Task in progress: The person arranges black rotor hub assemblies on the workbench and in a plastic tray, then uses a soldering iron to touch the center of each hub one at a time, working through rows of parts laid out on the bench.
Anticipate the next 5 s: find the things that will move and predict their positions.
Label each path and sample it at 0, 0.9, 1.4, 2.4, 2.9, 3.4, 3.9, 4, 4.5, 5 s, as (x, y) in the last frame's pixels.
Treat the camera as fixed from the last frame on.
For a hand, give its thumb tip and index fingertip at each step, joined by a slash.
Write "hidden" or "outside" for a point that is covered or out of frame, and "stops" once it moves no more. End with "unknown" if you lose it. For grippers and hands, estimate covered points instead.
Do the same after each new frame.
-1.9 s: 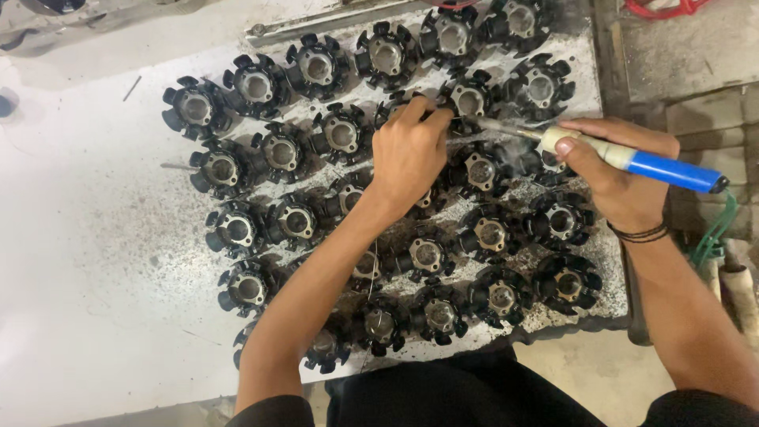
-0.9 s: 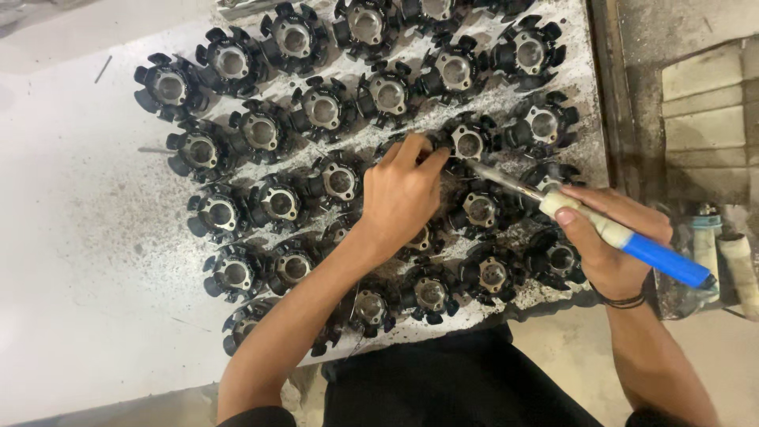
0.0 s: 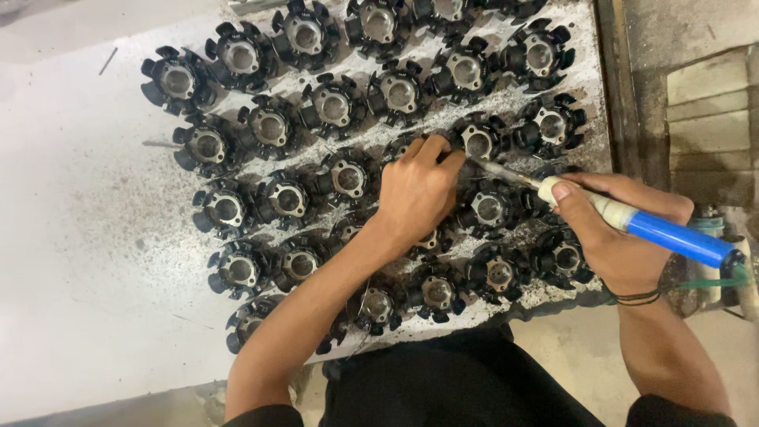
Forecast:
blue-handled soldering iron: (605, 210) (609, 310) (607, 311) (596, 400) (609, 403) (611, 389) (586, 412) (598, 403) (549, 411) (526, 423)
left hand: (443, 178)/(455, 161) (449, 240)/(464, 227) (454, 241)/(467, 227) (450, 303)/(470, 292) (460, 306)/(475, 294) (465, 306)/(476, 296) (474, 310)/(486, 296) (470, 314)/(486, 297) (385, 332)/(412, 310) (404, 331)/(417, 316)
right hand: (558, 182)/(568, 179) (581, 293)/(586, 276) (565, 285)/(576, 262) (571, 377)/(582, 362) (576, 375)/(584, 357) (576, 367)/(583, 348) (549, 386)/(567, 361) (559, 379)/(572, 355) (523, 394)/(528, 369) (496, 398)/(509, 374)

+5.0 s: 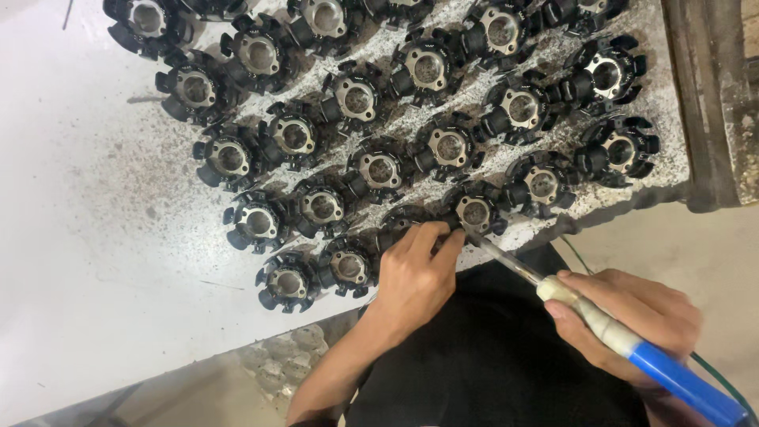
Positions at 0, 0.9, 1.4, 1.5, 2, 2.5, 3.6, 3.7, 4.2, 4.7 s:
blue-handled soldering iron: (596, 323) (603, 223) (589, 223) (588, 219) (597, 126) (577, 103) outside outside outside outside
thin solder wire: hidden hidden hidden hidden hidden hidden (344, 201) (349, 201) (358, 191) (308, 135)
left hand: (444, 254)/(457, 234) (417, 196)/(429, 168) (430, 195)/(435, 172) (434, 187)/(438, 164) (379, 111)/(393, 70) (406, 116)/(412, 97) (374, 31)/(383, 17) (379, 32)/(387, 18) (393, 9)/outside outside
right hand: (558, 304)/(570, 276) (571, 215)/(580, 188) (531, 215)/(543, 178) (529, 207)/(543, 172) (564, 118)/(568, 100) (524, 95)/(535, 67) outside outside outside outside

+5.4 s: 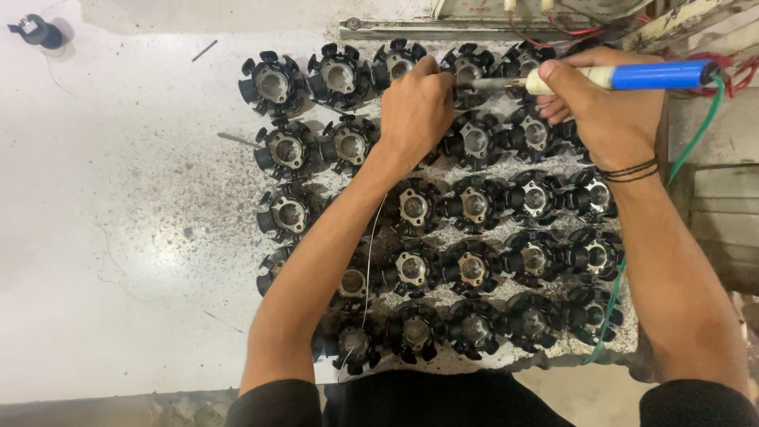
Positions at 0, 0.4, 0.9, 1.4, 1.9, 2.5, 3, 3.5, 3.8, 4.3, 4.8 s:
blue-handled soldering iron: (585, 79) (589, 76) (513, 100) (506, 73) (555, 83) (526, 178) (522, 147) (536, 255) (523, 258) (530, 237) (562, 255)
thin solder wire: (372, 237) (376, 232) (334, 231) (344, 233) (334, 246) (331, 291) (335, 296) (316, 362) (315, 367) (318, 368) (312, 388)
left hand: (445, 90)/(447, 89) (431, 74)/(431, 76) (368, 99)/(377, 79) (381, 93)/(387, 85) (368, 110)/(375, 105) (383, 167)/(395, 150) (393, 154)/(402, 139) (381, 223)/(397, 215) (376, 222)/(393, 210) (392, 228)/(401, 211) (357, 232)/(368, 221)
right hand: (552, 69)/(554, 69) (557, 68)/(559, 65) (490, 97)/(489, 78) (473, 68)/(475, 62) (521, 70)/(517, 62) (495, 169)/(496, 154) (481, 136)/(484, 134) (511, 243)/(515, 225) (500, 250)/(504, 234) (495, 217)/(502, 222) (531, 234)/(528, 236)

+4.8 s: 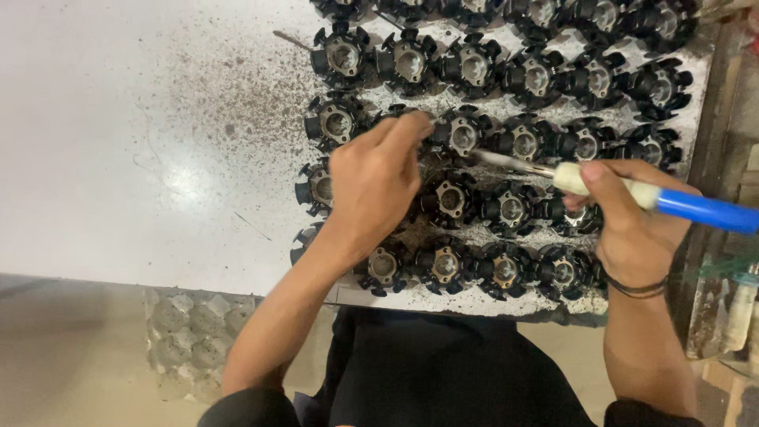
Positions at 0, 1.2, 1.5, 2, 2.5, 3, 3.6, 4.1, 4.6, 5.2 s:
blue-handled soldering iron: (617, 190) (554, 294) (586, 289) (543, 372) (542, 379) (540, 374) (524, 349) (491, 360) (491, 352) (569, 329)
left hand: (405, 146)/(421, 133) (433, 227)/(440, 212) (406, 236)/(415, 222) (397, 295)/(418, 275) (409, 306)/(422, 282) (412, 305)/(424, 282) (319, 299)/(341, 272) (343, 302)/(357, 279) (352, 304)/(364, 280) (347, 311)/(360, 291)
right hand: (587, 166)/(581, 171) (514, 268)/(531, 246) (545, 271)/(555, 256) (522, 359)/(532, 333) (516, 363)/(524, 337) (512, 357)/(523, 332) (507, 340)/(506, 309) (469, 347)/(474, 320) (468, 341)/(475, 316) (551, 323)/(556, 314)

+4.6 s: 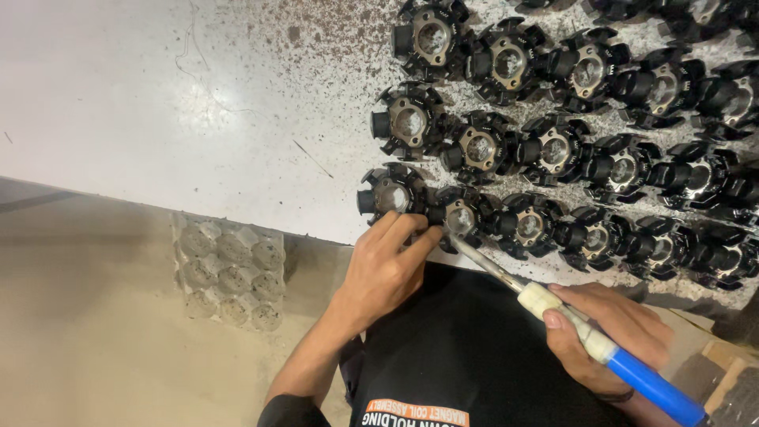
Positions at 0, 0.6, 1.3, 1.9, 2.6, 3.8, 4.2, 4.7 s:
blue-handled soldering iron: (576, 326) (664, 311) (657, 344) (727, 348) outside hidden hidden hidden
cream taped soldering iron with teal collar: hidden hidden hidden hidden (749, 266) hidden (542, 202) (583, 239)
thin solder wire: hidden hidden hidden (613, 373) (602, 333) (644, 327) (636, 260) (487, 240)
left hand: (415, 256)/(435, 232) (433, 269)/(461, 249) (481, 264)/(502, 240) (571, 346)/(593, 338) (566, 314)/(609, 320) (625, 321)/(638, 319) (623, 263)/(634, 267) (428, 227)/(466, 203)
right hand: (548, 311)/(560, 286) (642, 302)/(650, 293) (624, 323)/(634, 300) (726, 357)/(730, 345) outside (709, 330)/(726, 327) (588, 320)/(603, 323) (608, 248)/(600, 211)

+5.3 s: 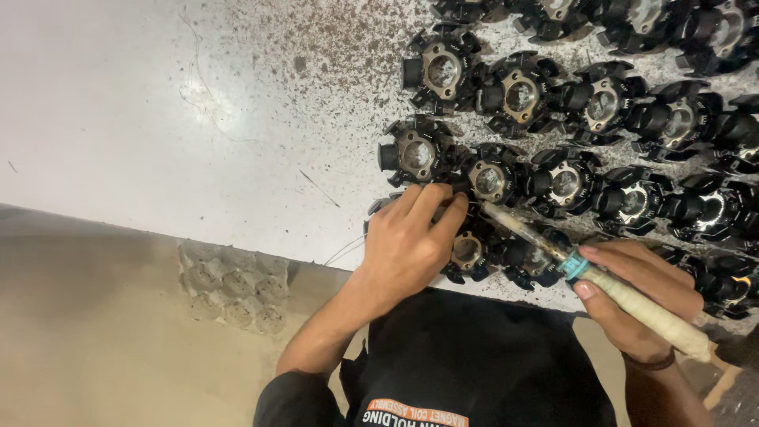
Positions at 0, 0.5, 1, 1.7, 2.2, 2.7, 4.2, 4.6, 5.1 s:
cream taped soldering iron with teal collar: (595, 279) (615, 267) (623, 210) (630, 182) (651, 111) (658, 77) outside outside outside
thin solder wire: (344, 249) (349, 256) (355, 263) (363, 270) (353, 230) (363, 223) (358, 172) (338, 177) (343, 172)
left hand: (448, 224)/(462, 194) (439, 247)/(460, 204) (464, 133)/(480, 109) (470, 146)/(494, 114) (491, 14)/outside (502, 19)/(520, 3) outside outside outside
right hand: (577, 281)/(590, 250) (597, 273)/(600, 235) (620, 199)/(634, 169) (635, 166)/(646, 130) (695, 87)/(691, 73) (698, 19)/(694, 12) outside outside outside

